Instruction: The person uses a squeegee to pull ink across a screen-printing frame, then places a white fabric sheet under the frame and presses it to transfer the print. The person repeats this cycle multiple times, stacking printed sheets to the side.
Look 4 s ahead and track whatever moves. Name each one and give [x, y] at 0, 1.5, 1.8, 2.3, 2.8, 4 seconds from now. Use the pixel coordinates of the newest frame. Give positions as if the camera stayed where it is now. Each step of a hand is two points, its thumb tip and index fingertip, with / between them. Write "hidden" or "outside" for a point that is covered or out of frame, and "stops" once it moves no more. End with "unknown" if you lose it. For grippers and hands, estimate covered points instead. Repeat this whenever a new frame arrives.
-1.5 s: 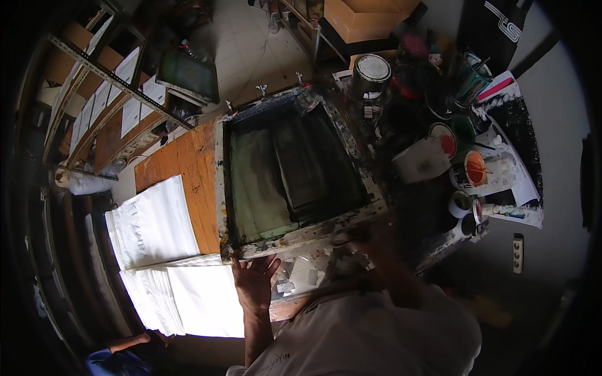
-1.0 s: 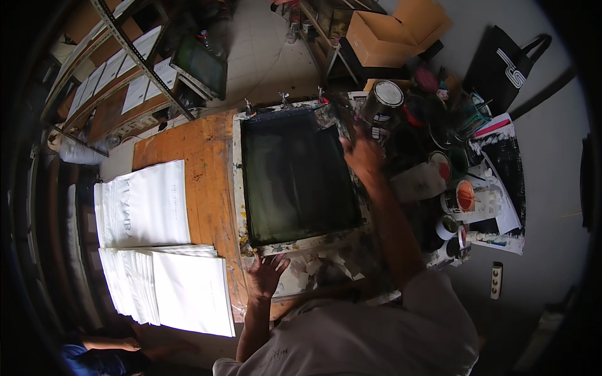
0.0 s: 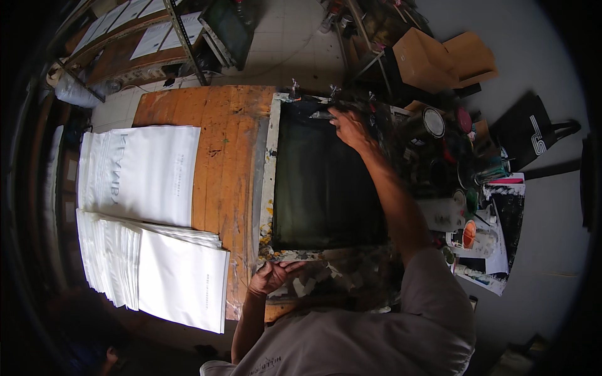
wooden screen-printing frame: [327, 179] [326, 179] [328, 177] [329, 178] [328, 178] [383, 131]
small ink-stained squeegee: [329, 115] [334, 113] [348, 119] [335, 125] [357, 117] [454, 101]
left hand: [264, 264]/[290, 261] [259, 263]/[289, 256] [259, 262]/[290, 253] [262, 259]/[294, 258] [261, 258]/[292, 257] [348, 190]/[348, 171]
right hand: [335, 125]/[330, 109] [339, 119]/[332, 106] [351, 127]/[348, 112] [341, 133]/[340, 119] [362, 125]/[360, 110] [459, 117]/[465, 102]

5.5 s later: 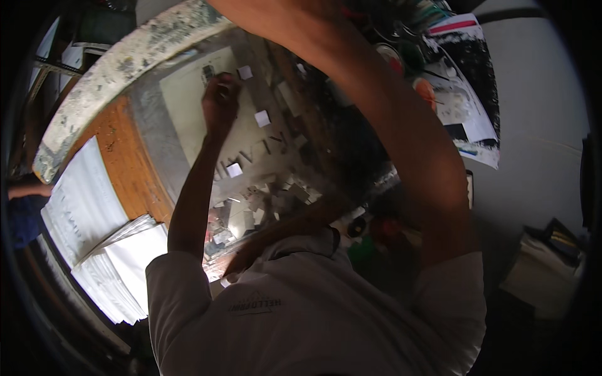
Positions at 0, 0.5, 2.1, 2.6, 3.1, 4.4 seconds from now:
wooden screen-printing frame: [160, 42] [134, 59] hidden hidden hidden [135, 88]
left hand: [230, 93]/[224, 85] [360, 152]/[357, 140] [201, 44]/[201, 40] [216, 38]/[214, 34] [198, 50]/[197, 45] [248, 67]/[243, 55]

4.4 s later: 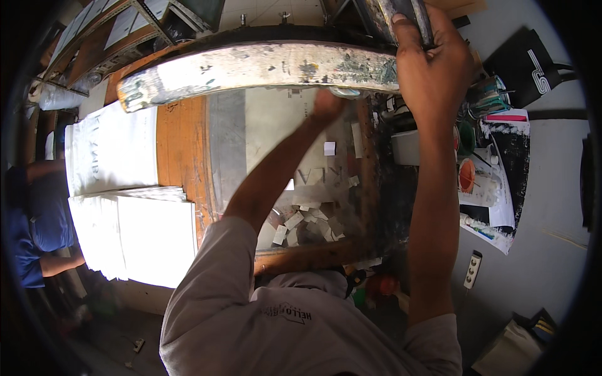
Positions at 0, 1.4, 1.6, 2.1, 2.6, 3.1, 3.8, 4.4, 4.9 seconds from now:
wooden screen-printing frame: [277, 61] [312, 19] [311, 25] [308, 47] [326, 46] [338, 64] [324, 82] [319, 82] [309, 75]
small ink-stained squeegee: [406, 19] [413, 4] [417, 11] hidden hidden hidden [458, 108] [453, 89] [452, 58]
stack of white KLAMBY bags: [113, 150] [113, 150] [113, 150] [113, 150] [129, 146] [110, 148] [113, 152] [111, 147] [144, 128]
white KLAMBY bag: [116, 150] [116, 150] [116, 150] [116, 150] [131, 146] [113, 147] [117, 152] [117, 147] [151, 129]
left hand: [339, 96]/[340, 83] [173, 216]/[190, 216] [163, 197]/[173, 190] [106, 152]/[101, 147] [91, 162]/[87, 162] [91, 142]/[84, 121] [114, 123]/[112, 121] [122, 111]/[125, 104] [167, 84]/[173, 69]
right hand: [413, 28]/[419, 12] [420, 9]/[429, 3] [422, 17]/[434, 8] [441, 52]/[449, 32] [462, 81]/[476, 78] [468, 99]/[481, 97] [462, 113]/[472, 103] [458, 99]/[470, 89] [453, 71]/[462, 58]

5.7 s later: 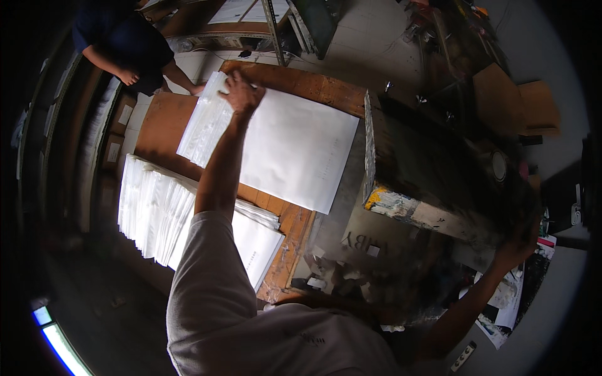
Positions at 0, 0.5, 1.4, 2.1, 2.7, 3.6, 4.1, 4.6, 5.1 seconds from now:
wooden screen-printing frame: [437, 174] [445, 175] [441, 158] [459, 179] [463, 180] [465, 182] [466, 176] [403, 197] [388, 191]
small ink-stained squeegee: [527, 211] [529, 206] [521, 172] [519, 173] [521, 184] [519, 179] [517, 177] [439, 227] [421, 140]
white KLAMBY bag: [275, 144] [284, 144] [283, 154] [286, 153] [369, 190] [375, 195] [377, 196] [378, 188] [378, 188]
left hand: [261, 84]/[237, 73] [204, 116]/[196, 126] [329, 199]/[320, 189] [314, 175]/[310, 170] [377, 222]/[379, 201] [369, 237]/[375, 211] [368, 239]/[375, 213] [340, 264]/[350, 256] [338, 264]/[340, 250]
right hand: [524, 216]/[536, 205] [525, 214]/[536, 201] [521, 179]/[527, 167] [518, 187]/[528, 175] [523, 187]/[528, 184] [523, 186]/[528, 179] [521, 185]/[527, 180] [441, 232]/[446, 222] [422, 151]/[420, 135]

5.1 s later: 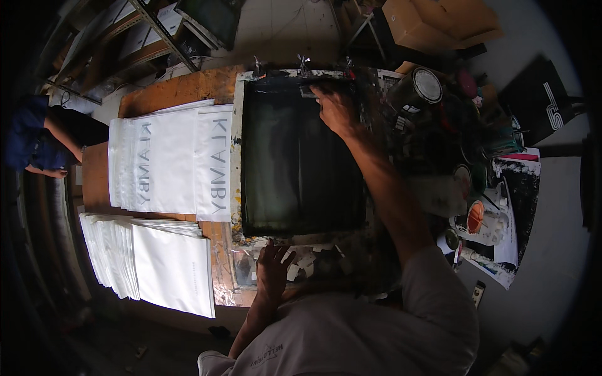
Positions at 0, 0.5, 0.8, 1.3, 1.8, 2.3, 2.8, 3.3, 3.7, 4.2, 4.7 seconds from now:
wooden screen-printing frame: [303, 158] [301, 157] [302, 158] [300, 160] [310, 172] [292, 105] [284, 79] [296, 71] [304, 72] [309, 82] [316, 90]
small ink-stained squeegee: [316, 91] [315, 104] [316, 119] [319, 219] [336, 201] [346, 69] [344, 41] [342, 32] [346, 26] [340, 34] [348, 40]
white KLAMBY bag: [216, 164] [216, 164] [216, 164] [216, 164] [216, 164] [277, 167] [263, 172] [319, 233] [177, 198] [98, 205] [98, 205]
left hand: [275, 251]/[275, 237] [270, 248]/[272, 236] [268, 247]/[277, 241] [262, 240]/[273, 234] [239, 248]/[253, 228] [211, 164]/[207, 169] [194, 168]/[191, 171] [236, 260]/[236, 258] [120, 220]/[121, 221] [301, 134]/[280, 113] [316, 107]/[283, 84]
right hand: [322, 102]/[312, 86] [322, 112]/[314, 98] [325, 133]/[314, 114] [324, 231]/[314, 212] [342, 218]/[338, 184] [366, 69]/[390, 107] [359, 33]/[400, 81] [361, 30]/[395, 73] [356, 34]/[384, 76] [367, 32]/[413, 94] [364, 66]/[398, 111]

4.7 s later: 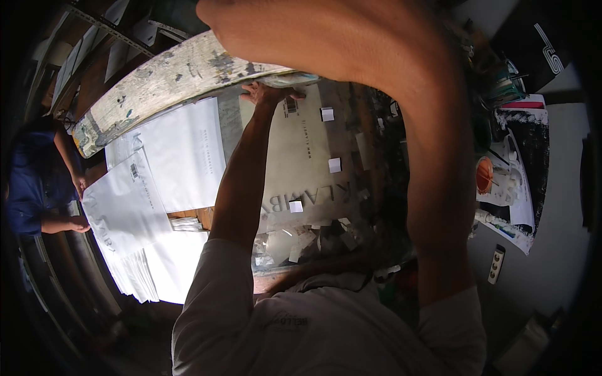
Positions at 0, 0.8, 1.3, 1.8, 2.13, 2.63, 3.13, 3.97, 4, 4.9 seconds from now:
wooden screen-printing frame: [202, 66] [210, 84] [180, 72] [217, 71] [227, 75] [217, 74] [286, 140] [288, 135] [288, 135] [228, 71]
small ink-stained squeegee: [211, 6] [226, 9] [240, 0] hidden hidden hidden [309, 199] [294, 80] [293, 80] outside
white KLAMBY bag: [178, 150] [178, 150] [159, 186] [257, 144] [258, 147] [261, 146] [202, 157] [202, 157] [202, 157] [259, 150]
left hand: [295, 82]/[258, 67] [306, 118]/[302, 97] [217, 198]/[204, 183] [314, 181]/[313, 159] [291, 184]/[281, 162] [293, 193]/[285, 169] [245, 240]/[258, 218] [255, 224]/[269, 218] [256, 227]/[269, 220] [200, 165]/[196, 166]
right hand: [249, 22]/[317, 57] [238, 18]/[309, 54] outside/[308, 14] outside/[307, 39] [245, 11]/[307, 51] [236, 9]/[307, 41] [313, 209]/[306, 189] [298, 92]/[288, 76] [299, 93]/[288, 78] outside

